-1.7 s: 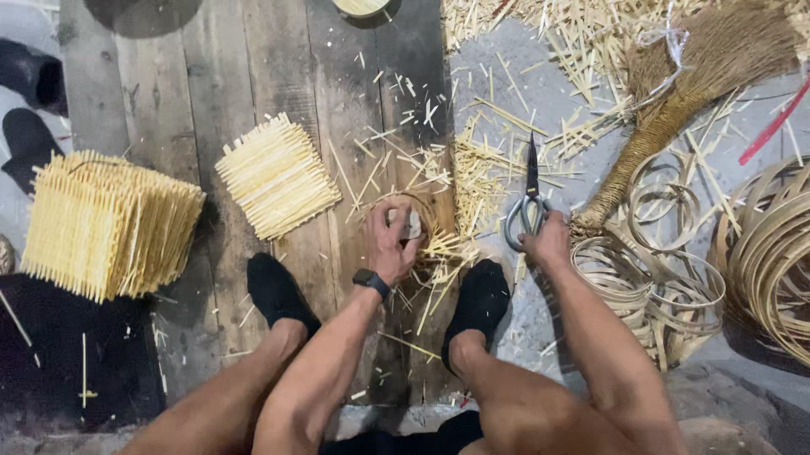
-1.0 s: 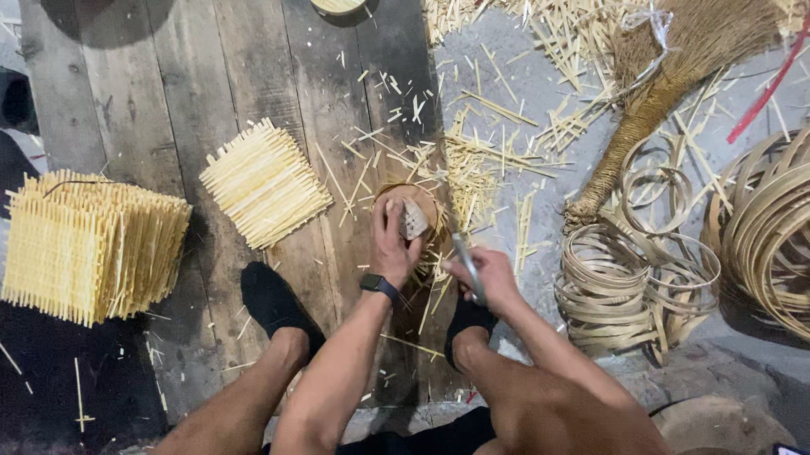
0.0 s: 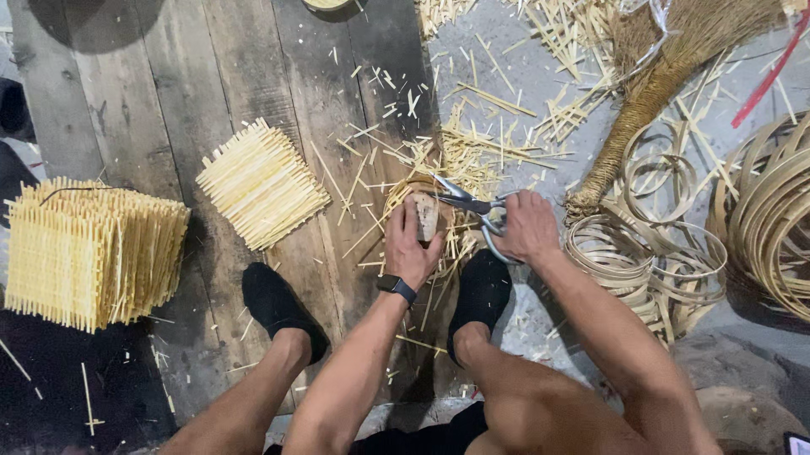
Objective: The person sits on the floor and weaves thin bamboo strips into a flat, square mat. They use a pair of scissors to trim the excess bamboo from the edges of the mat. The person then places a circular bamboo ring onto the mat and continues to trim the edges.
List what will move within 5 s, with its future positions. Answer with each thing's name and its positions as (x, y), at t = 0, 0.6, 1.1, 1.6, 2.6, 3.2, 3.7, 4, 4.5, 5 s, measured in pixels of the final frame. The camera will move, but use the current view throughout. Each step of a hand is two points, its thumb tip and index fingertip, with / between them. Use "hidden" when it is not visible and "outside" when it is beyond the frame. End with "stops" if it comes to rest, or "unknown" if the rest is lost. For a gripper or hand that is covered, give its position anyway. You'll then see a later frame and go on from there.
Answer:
large metal scissors: (480, 207) (483, 205) (475, 204) (481, 208) (479, 206) (469, 206) (481, 205) (473, 206) (518, 180) (514, 182)
round wooden mold with block handle: (419, 214) (427, 220) (415, 219) (412, 216) (415, 220) (415, 221) (413, 222) (419, 225) (420, 232) (426, 237)
round woven bamboo tray: (419, 212) (427, 220) (415, 219) (412, 218) (414, 220) (415, 222) (413, 222) (419, 225) (418, 231) (425, 239)
left hand: (438, 237)/(407, 195) (422, 245)/(431, 202) (426, 233)/(432, 208) (422, 244)/(432, 218) (416, 242)/(402, 205) (441, 237)/(427, 204) (430, 249)/(433, 216) (426, 254)/(440, 223) (390, 213)/(384, 207) (404, 218)/(400, 216)
right hand: (485, 228)/(514, 206) (499, 216)/(512, 201) (495, 214)/(506, 201) (500, 215)/(512, 198) (498, 213)/(513, 199) (481, 228)/(507, 200) (500, 219)/(511, 205) (496, 218)/(510, 202) (512, 223)/(549, 192) (453, 217)/(459, 223)

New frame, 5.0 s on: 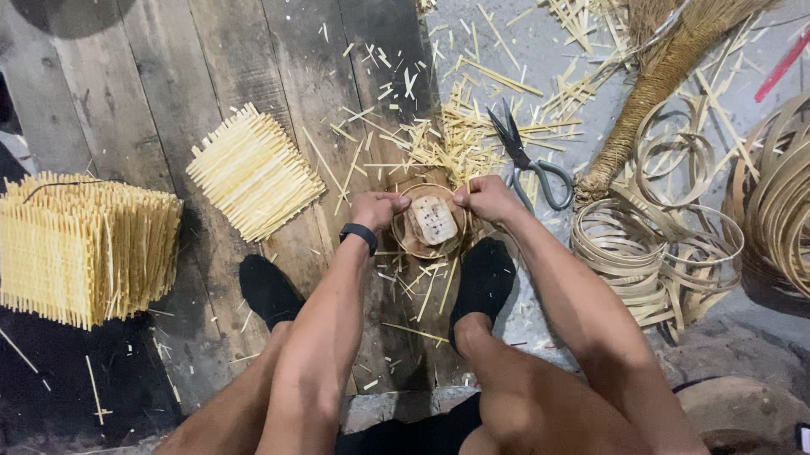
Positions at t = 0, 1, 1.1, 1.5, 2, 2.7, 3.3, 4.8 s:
round wooden mold with block handle: (430, 220) (424, 218) (430, 224) (448, 231) (464, 235) (450, 241) (405, 216) hidden
round woven bamboo tray: (429, 221) (416, 213) (421, 215) (408, 215) (387, 217) hidden hidden hidden
woven bamboo mat: (256, 173) (256, 173) (256, 173) (256, 173) (256, 173) (256, 173) (256, 173) (408, 211)
left hand: (406, 200)/(403, 198) (395, 222)/(397, 223) (404, 222)/(404, 216) (377, 192)/(385, 211) (346, 191)/(366, 194) (377, 183)/(381, 186) (308, 194)/(284, 172) (380, 222)/(372, 211)
right hand: (457, 198)/(463, 204) (466, 207)/(489, 186) (442, 225)/(465, 205) (455, 231)/(453, 216) (476, 236)/(467, 233) (462, 238)/(455, 232) (434, 215)/(428, 215) (447, 215)/(453, 210)

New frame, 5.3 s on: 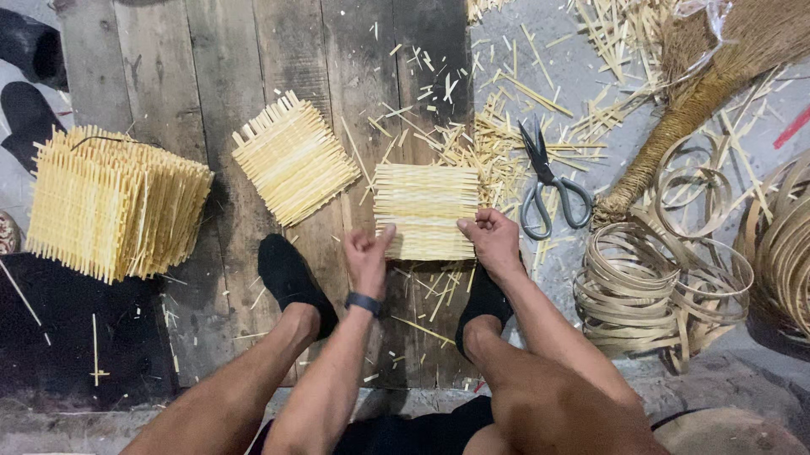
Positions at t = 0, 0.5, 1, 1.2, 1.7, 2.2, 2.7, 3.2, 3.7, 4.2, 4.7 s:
thin bamboo ring: hidden hidden hidden hidden (714, 192) (505, 261) (481, 323) (454, 287) (430, 244) (427, 241) (435, 201)
left hand: (398, 232)/(366, 226) (419, 255)/(416, 252) (447, 276)/(442, 274) (464, 301)/(458, 295) (477, 326)/(464, 314) (468, 210)/(482, 203) (421, 197)/(419, 271) (397, 190)/(427, 236) (388, 180)/(397, 202) (396, 185)/(390, 208) (400, 193)/(393, 185)
right hand: (461, 223)/(469, 221) (460, 222)/(469, 216) (659, 176)/(671, 174) (659, 192)/(669, 190) (685, 205)/(695, 205) (559, 263)/(571, 228) (437, 285)/(437, 278) (433, 238)/(442, 218) (477, 187)/(463, 218) (459, 188)/(473, 218) (469, 194)/(478, 190)

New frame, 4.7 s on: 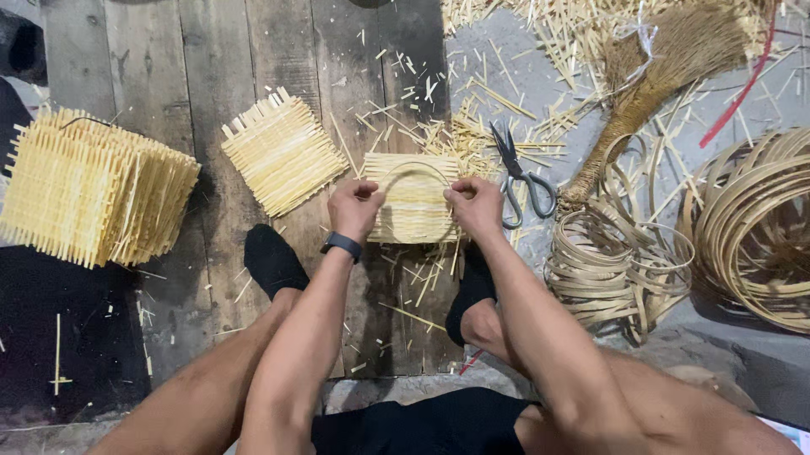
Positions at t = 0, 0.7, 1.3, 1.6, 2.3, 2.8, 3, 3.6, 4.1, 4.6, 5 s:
large metal scissors: (514, 169) (514, 169) (514, 169) (514, 169) (514, 169) (514, 169) (514, 169) (514, 169) (509, 183) (502, 199) (488, 220)
round wooden mold with block handle: hidden hidden hidden hidden hidden hidden hidden hidden (410, 211) (414, 194) (416, 194)
woven bamboo mat: (411, 198) (411, 198) (411, 198) (411, 198) (429, 210) (428, 208) (425, 214) (413, 203) (416, 214) (419, 193) (422, 192)
thin bamboo ring: (414, 201) (413, 202) (416, 209) (412, 208) (425, 218) (423, 214) (422, 219) (411, 207) (412, 214) (415, 194) (418, 194)
left hand: (381, 193)/(373, 187) (379, 199)/(373, 194) (382, 207)/(374, 199) (380, 206)/(371, 199) (426, 179)/(427, 171) (423, 175)/(417, 177) (423, 179)/(417, 182) (412, 189)/(412, 166) (405, 244)/(402, 223) (427, 214)/(428, 182) (431, 215)/(406, 184)
right hand: (446, 194)/(453, 191) (445, 198)/(451, 194) (447, 205)/(453, 200) (444, 204)/(451, 199) (410, 244)/(410, 260) (433, 227)/(435, 234) (448, 202)/(450, 205) (521, 141)/(514, 160) (511, 220)/(526, 206) (504, 230)/(505, 220) (468, 232)/(469, 242)

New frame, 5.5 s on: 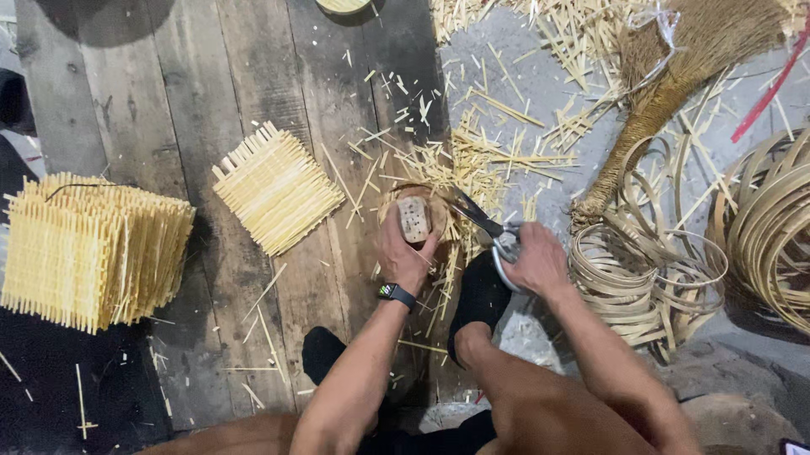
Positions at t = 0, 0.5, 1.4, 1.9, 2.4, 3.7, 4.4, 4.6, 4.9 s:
large metal scissors: (494, 230) (495, 214) (484, 210) (475, 207) (475, 207) (482, 215) (472, 212) (483, 214) (524, 178)
round wooden mold with block handle: (414, 217) (427, 216) (424, 219) (431, 221) (426, 222) (418, 225) (419, 225) (420, 224) (427, 226)
left hand: (433, 234)/(395, 203) (434, 237)/(412, 194) (443, 228)/(404, 199) (443, 239)/(420, 192) (436, 249)/(429, 196) (418, 250)/(424, 209) (436, 246)/(435, 210) (434, 247)/(437, 209) (447, 242)/(428, 209)
right hand: (494, 249)/(519, 235) (504, 226)/(526, 216) (495, 231)/(520, 208) (497, 221)/(516, 209) (492, 222)/(510, 204) (492, 228)/(516, 210) (483, 230)/(511, 209) (495, 225)/(516, 212) (515, 204)/(554, 189)

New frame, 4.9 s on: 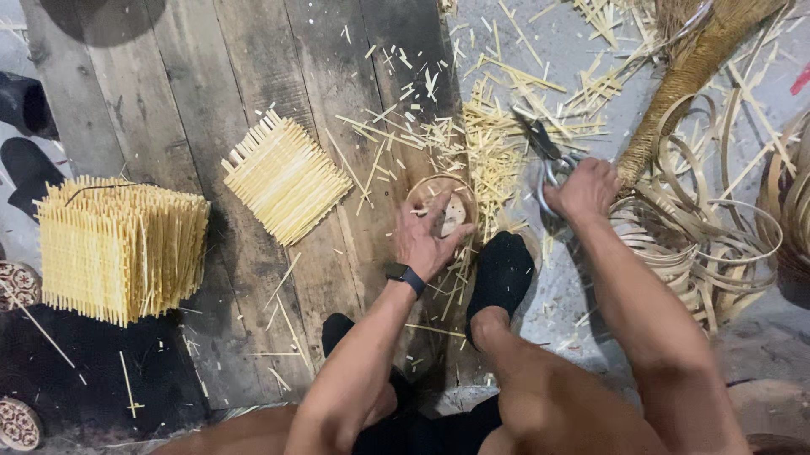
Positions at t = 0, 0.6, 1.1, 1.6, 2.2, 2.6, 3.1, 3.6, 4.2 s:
round wooden mold with block handle: (442, 210) (454, 228) (452, 201) (453, 204) (462, 231) (461, 234) (486, 232) (437, 226) (423, 222)
woven bamboo mat: (442, 210) (453, 225) (452, 204) (447, 205) (448, 225) (442, 224) (294, 27) hidden hidden
thin bamboo ring: (442, 210) (453, 225) (452, 204) (447, 205) (448, 225) (443, 224) (294, 27) hidden hidden
left hand: (462, 227)/(443, 192) (430, 206)/(422, 200) (420, 209)/(421, 208) (426, 226)/(428, 219) (437, 207)/(441, 196) (431, 202)/(440, 192) (324, 125)/(331, 121) (420, 209)/(413, 199) (307, 206)/(283, 181)
right hand: (540, 182)/(585, 165) (477, 204)/(480, 205) (484, 215)/(481, 219) (481, 217)/(481, 226) (458, 239)/(468, 223) (464, 238)/(469, 227) (494, 234)/(492, 231) (468, 214)/(453, 206) (454, 222)/(448, 216)

